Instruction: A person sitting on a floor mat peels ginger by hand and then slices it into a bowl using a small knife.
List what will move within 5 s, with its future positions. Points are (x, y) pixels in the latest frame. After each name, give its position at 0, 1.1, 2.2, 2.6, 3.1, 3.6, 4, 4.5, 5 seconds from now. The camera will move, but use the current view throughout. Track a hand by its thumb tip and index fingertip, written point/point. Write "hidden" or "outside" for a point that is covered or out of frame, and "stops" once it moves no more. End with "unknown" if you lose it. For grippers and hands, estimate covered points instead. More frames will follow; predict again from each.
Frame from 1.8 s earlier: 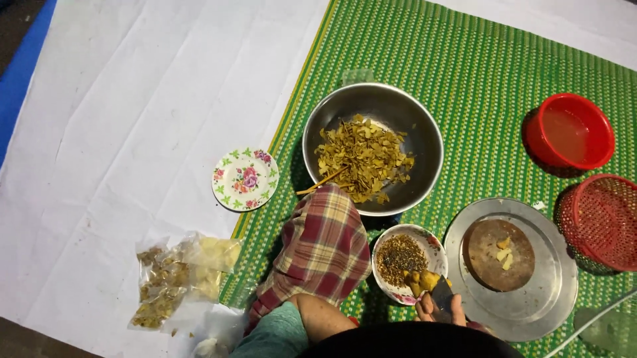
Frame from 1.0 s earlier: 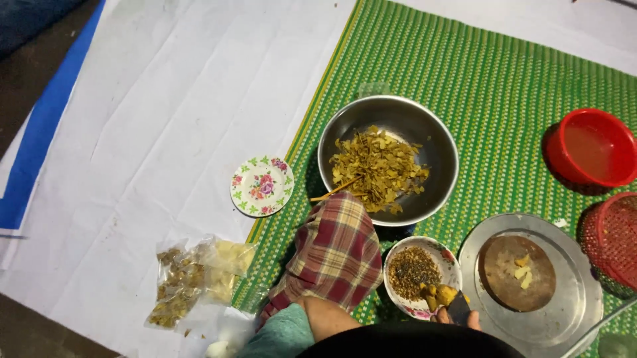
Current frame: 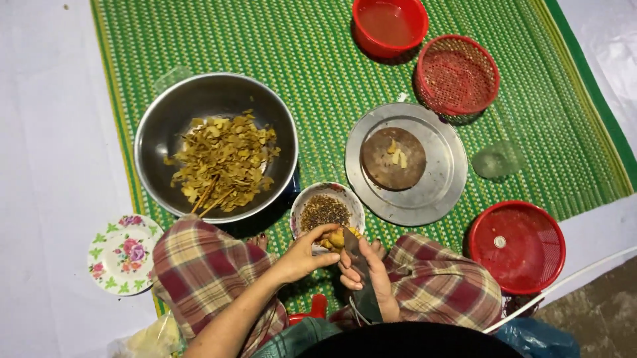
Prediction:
knobby yellow ginger root: (335, 239) (325, 239) (324, 238) (327, 239) (328, 241) (328, 246) (318, 238) stops
small dark-bladed knife: (356, 257) (350, 254) (337, 254) (336, 251) (337, 250) (339, 246) (351, 246) (330, 255) (329, 255)
left hand: (337, 256)/(339, 229) (328, 254)/(326, 234) (314, 248)/(326, 226) (322, 249)/(329, 228) (325, 254)/(329, 235) (324, 254)/(329, 236) (319, 249)/(319, 231) (317, 253)/(325, 234) (318, 251)/(321, 236)
right hand: (365, 239)/(349, 261) (359, 249)/(346, 226) (329, 264)/(335, 237) (326, 260)/(336, 237) (325, 256)/(337, 245) (326, 249)/(339, 243) (340, 247)/(351, 241) (321, 265)/(332, 238) (319, 267)/(330, 241)

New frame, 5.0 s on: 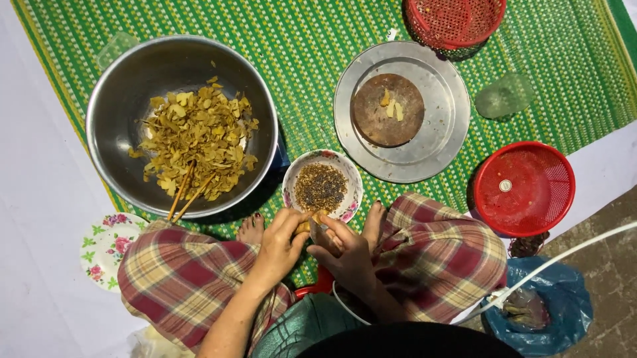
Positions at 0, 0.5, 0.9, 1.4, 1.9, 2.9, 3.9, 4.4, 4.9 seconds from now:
knobby yellow ginger root: (308, 222) (312, 227) (314, 225) (316, 223) (320, 226) (306, 222) (300, 229) stops
small dark-bladed knife: (320, 237) (320, 237) (325, 234) (320, 237) (321, 235) (337, 229) (321, 240) (320, 237) (338, 225)
left hand: (308, 232)/(309, 216) (314, 240)/(314, 230) (315, 248)/(317, 237) (308, 236)/(309, 226) (312, 246)/(314, 237) (313, 231)/(301, 202) (312, 235)/(306, 222) (314, 238)/(309, 228) (306, 239)/(299, 222)
right hand: (309, 252)/(320, 221) (312, 253)/(323, 230) (310, 247)/(330, 234) (308, 251)/(323, 221) (312, 241)/(328, 243) (345, 234)/(339, 212) (314, 253)/(318, 220) (310, 251)/(315, 225) (332, 231)/(338, 208)

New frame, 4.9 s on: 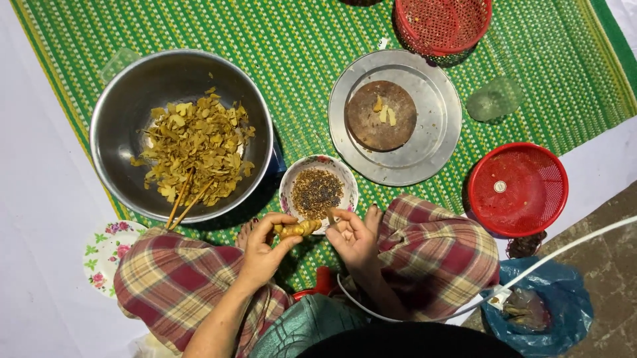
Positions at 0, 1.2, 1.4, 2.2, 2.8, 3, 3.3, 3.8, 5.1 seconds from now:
knobby yellow ginger root: (298, 229) (292, 212) (295, 209) (305, 214) (307, 215) (307, 216) (306, 212) (303, 217) (296, 220)
small dark-bladed knife: (333, 223) (332, 225) (318, 234) (313, 237) (314, 237) (313, 237) (311, 234) (310, 236) (315, 234)
left hand: (302, 237)/(295, 220) (282, 218)/(279, 196) (284, 221)/(282, 197) (297, 230)/(294, 214) (302, 234)/(299, 223) (305, 236)/(301, 224) (300, 235)/(296, 219) (290, 233)/(288, 214) (301, 232)/(291, 203)
right hand: (327, 228)/(333, 206) (323, 237)/(334, 216) (324, 246)/(315, 222) (320, 248)/(317, 222) (321, 247)/(319, 223) (319, 248)/(321, 221) (312, 250)/(311, 216) (315, 251)/(307, 220) (322, 241)/(318, 214)

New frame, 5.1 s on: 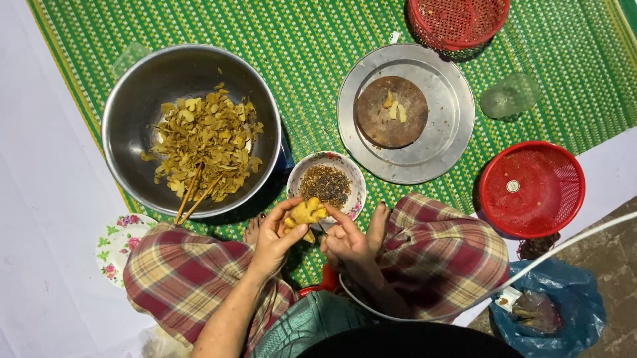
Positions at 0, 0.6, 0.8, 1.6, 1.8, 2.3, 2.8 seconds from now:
left hand: (309, 227)/(300, 198) (302, 222)/(297, 203) (303, 221)/(299, 202) (299, 221)/(301, 205) stops
right hand: (330, 237)/(327, 209) (337, 237)/(324, 213) (329, 241)/(322, 213) (333, 239)/(318, 220) stops

